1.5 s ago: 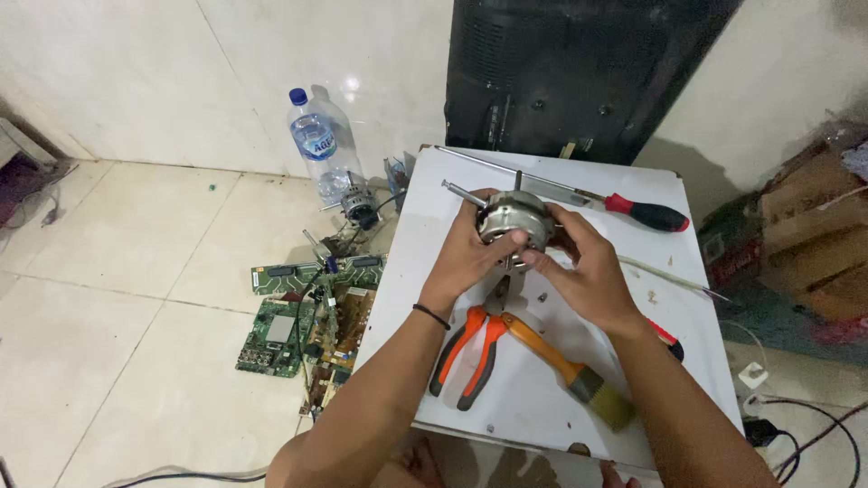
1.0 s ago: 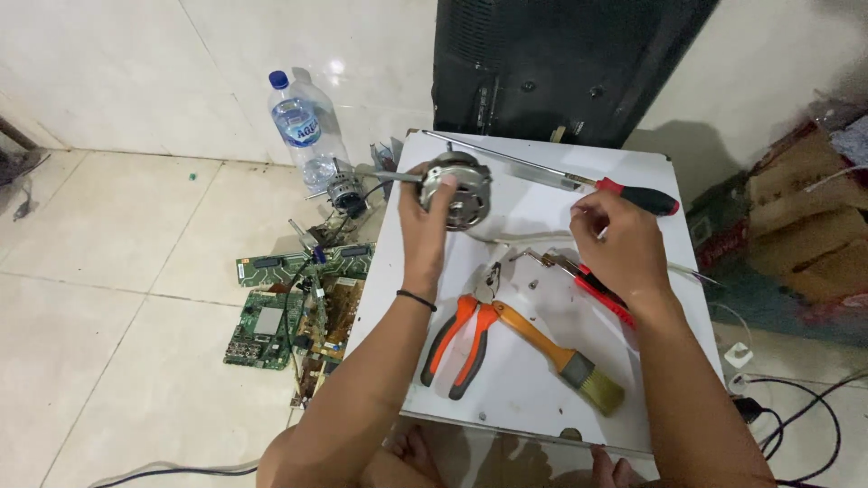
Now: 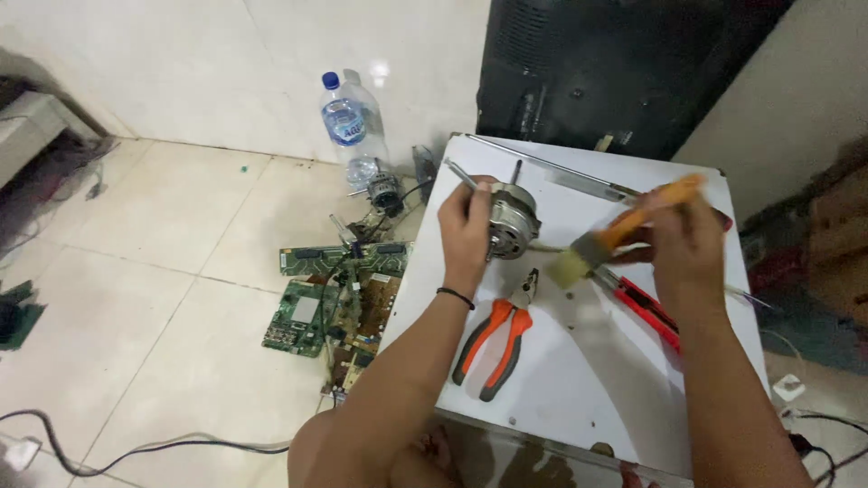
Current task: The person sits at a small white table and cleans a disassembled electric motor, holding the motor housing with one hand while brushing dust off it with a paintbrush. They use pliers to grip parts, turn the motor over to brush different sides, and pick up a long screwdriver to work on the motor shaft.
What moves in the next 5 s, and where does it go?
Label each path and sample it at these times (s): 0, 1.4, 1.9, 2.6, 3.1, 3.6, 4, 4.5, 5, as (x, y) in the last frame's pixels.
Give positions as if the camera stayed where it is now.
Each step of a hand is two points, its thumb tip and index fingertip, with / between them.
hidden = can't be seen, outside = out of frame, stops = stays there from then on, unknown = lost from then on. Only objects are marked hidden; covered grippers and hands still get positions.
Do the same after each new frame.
silver electric motor: (509, 220) hidden hidden (518, 230) (519, 224) (510, 225) (507, 224) (518, 229) (528, 236)
orange-handled paintbrush: (624, 228) hidden hidden (643, 186) (651, 189) (658, 197) (641, 203) (648, 193) (630, 196)
left hand: (483, 186)/(497, 186) (511, 202)/(505, 206) unknown

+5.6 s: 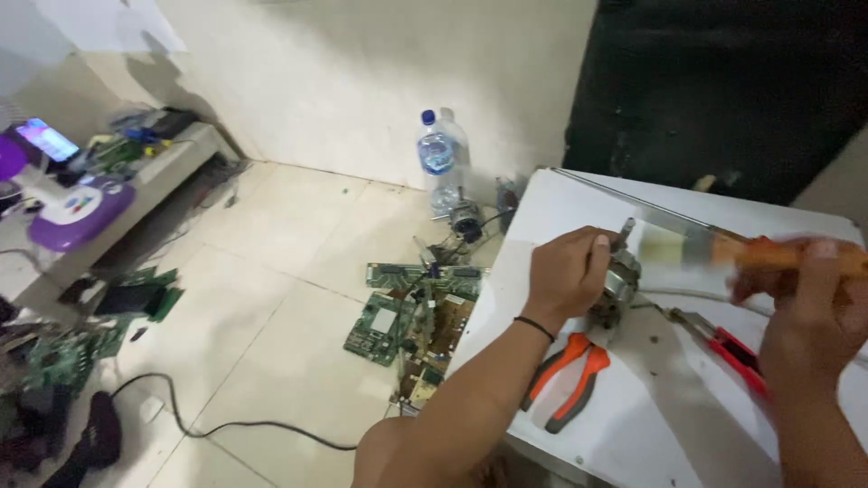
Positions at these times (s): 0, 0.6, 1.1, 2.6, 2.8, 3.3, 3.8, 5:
silver electric motor: (618, 282) (623, 280) (625, 282) (608, 283) (606, 278) (600, 271) (602, 261) (604, 256)
orange-handled paintbrush: (746, 252) (762, 288) (774, 267) (740, 288) (742, 290) (746, 283) (762, 257) (752, 262)
left hand: (603, 237)/(617, 240) (605, 237)/(619, 242) (594, 235)/(622, 249) (561, 222)/(604, 238) (561, 221)/(604, 235) (549, 218)/(592, 230) (542, 214)/(599, 221) (591, 223)/(576, 218)
right hand: (819, 245)/(783, 254) (837, 263)/(803, 272) (864, 253)/(809, 263) (801, 263)/(758, 280) (809, 264)/(763, 282) (822, 261)/(772, 281) (837, 249)/(780, 249) (827, 256)/(768, 265)

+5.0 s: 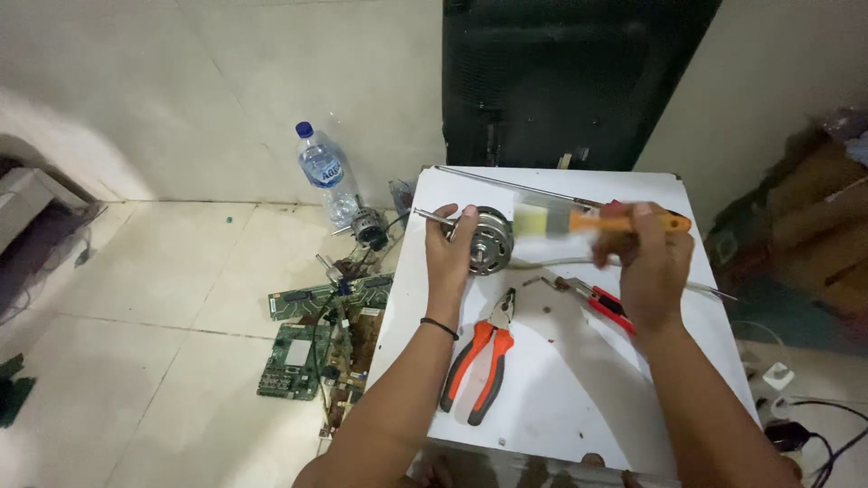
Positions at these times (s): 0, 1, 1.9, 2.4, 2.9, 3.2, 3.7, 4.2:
silver electric motor: (487, 240) (492, 247) (499, 238) (499, 240) (509, 245) stops
orange-handled paintbrush: (594, 222) (596, 244) (615, 236) (634, 210) (607, 231) (601, 236) (593, 195) (555, 186)
left hand: (468, 212)/(456, 209) (481, 214)/(471, 214) (532, 251)/(496, 213) (532, 267)/(502, 210) (531, 285)/(512, 222) (517, 294)/(511, 229) (522, 293)/(512, 227) (524, 287)/(495, 225)
right hand: (641, 206)/(606, 222) (641, 216)/(613, 230) (667, 207)/(631, 235) (659, 196)/(649, 207) (597, 223)/(591, 223) (585, 223)/(576, 214) (573, 186)/(565, 195) (535, 191)/(543, 203)

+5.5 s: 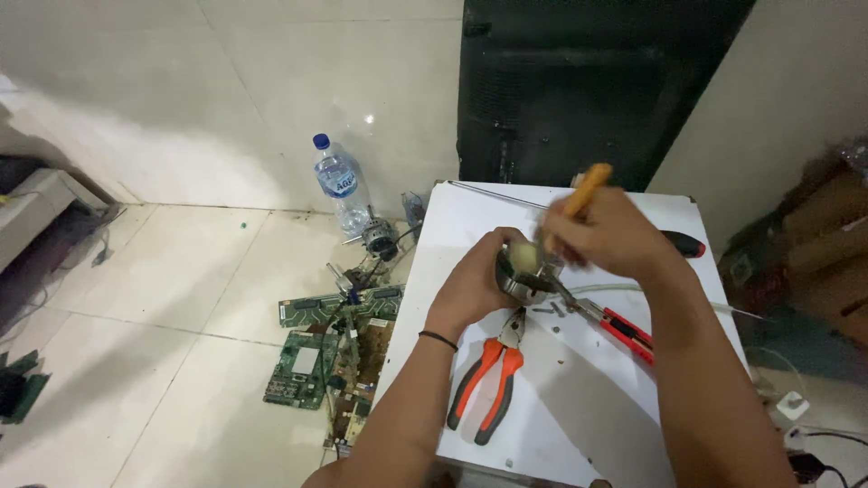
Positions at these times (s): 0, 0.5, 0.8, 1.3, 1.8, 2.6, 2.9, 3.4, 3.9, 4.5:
silver electric motor: (525, 271) (525, 271) (537, 275) (571, 275) (593, 269) (580, 265) (568, 264) (535, 276) (586, 272) (586, 272)
orange-handled paintbrush: (562, 216) (567, 236) (593, 200) (692, 234) (633, 259) (606, 281) (601, 282) (631, 268) (632, 277) (649, 270)
left hand: (530, 304)/(518, 237) (520, 309)/(520, 247) (526, 308)/(524, 250) (548, 302)/(527, 241) (548, 296)/(526, 237) (551, 290)/(523, 234) (548, 290)/(527, 233) (539, 294)/(524, 224) (522, 312)/(483, 240) (505, 409)/(473, 357)
right hand: (543, 217)/(548, 238) (555, 236)/(564, 247) (577, 197)/(579, 223) (685, 221)/(668, 210) (616, 263)/(607, 249) (583, 277)/(573, 273) (579, 280)/(576, 254) (626, 252)/(615, 250) (626, 261)/(619, 257) (637, 257)/(632, 258)

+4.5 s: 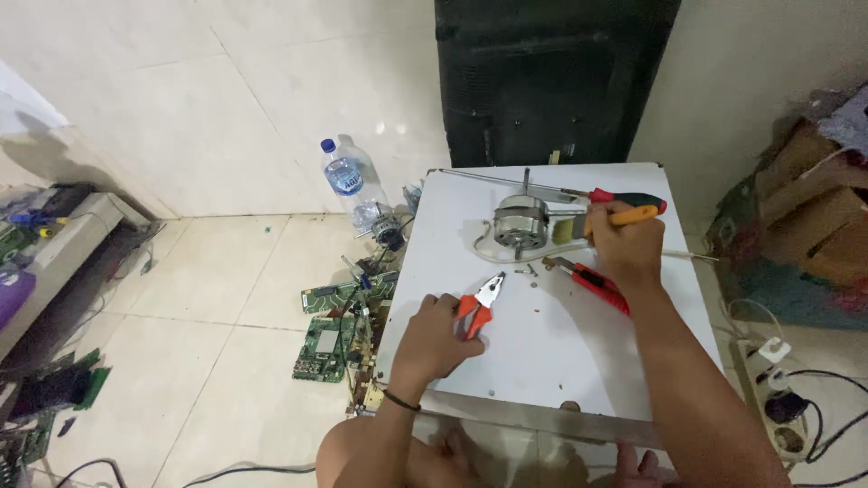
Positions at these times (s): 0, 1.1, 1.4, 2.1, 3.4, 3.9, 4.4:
orange-handled paintbrush: (606, 221) (590, 204) (589, 209) (561, 235) (565, 232) (571, 222) (589, 206)
orange and grey pliers: (473, 309) (506, 248) (505, 250) (502, 251) (501, 248) (498, 244) (500, 237)
left hand: (484, 346)/(458, 308) (513, 268)/(505, 241) (512, 270)/(500, 239) (512, 272)/(494, 249) (502, 254)/(497, 231) (497, 251)/(494, 230) (491, 246)/(485, 231)
right hand: (594, 209)/(592, 212) (573, 198)/(575, 185) (566, 204)/(568, 190) (538, 242)/(534, 227) (538, 233)/(541, 219) (548, 220)/(547, 208) (571, 197)/(572, 178)

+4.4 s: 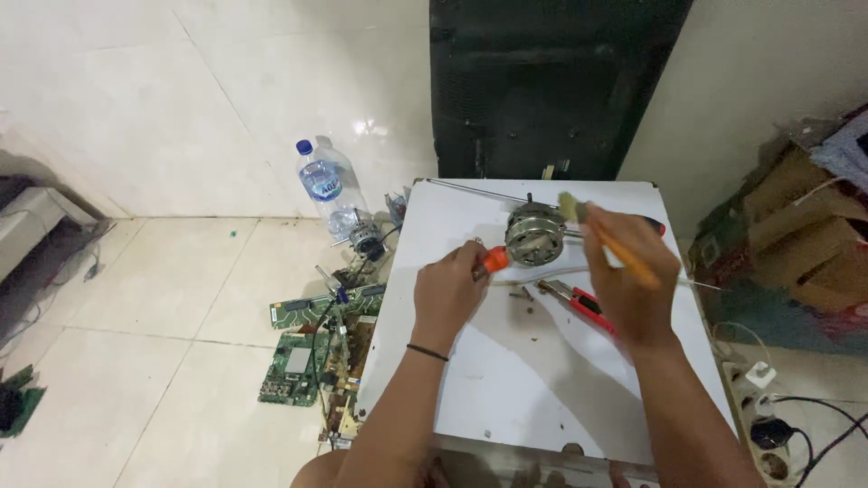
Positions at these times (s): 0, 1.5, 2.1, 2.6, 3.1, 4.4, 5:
orange-handled paintbrush: (605, 239) (601, 224) (626, 234) (610, 225) (573, 205) (574, 243) (624, 217)
orange and grey pliers: (495, 259) (504, 283) (471, 266) (449, 268) (441, 242) (500, 273) (509, 264)
left hand: (488, 271)/(482, 255) (493, 288)/(501, 273) (473, 265)/(471, 250) (451, 270)/(447, 269) (443, 247)/(448, 234) (480, 230)/(513, 247) (512, 269)/(512, 252)
right hand: (585, 228)/(587, 207) (574, 241)/(572, 226) (630, 240)/(600, 233) (613, 220)/(590, 217) (554, 212)/(553, 197) (544, 253)/(535, 238) (594, 213)/(588, 204)

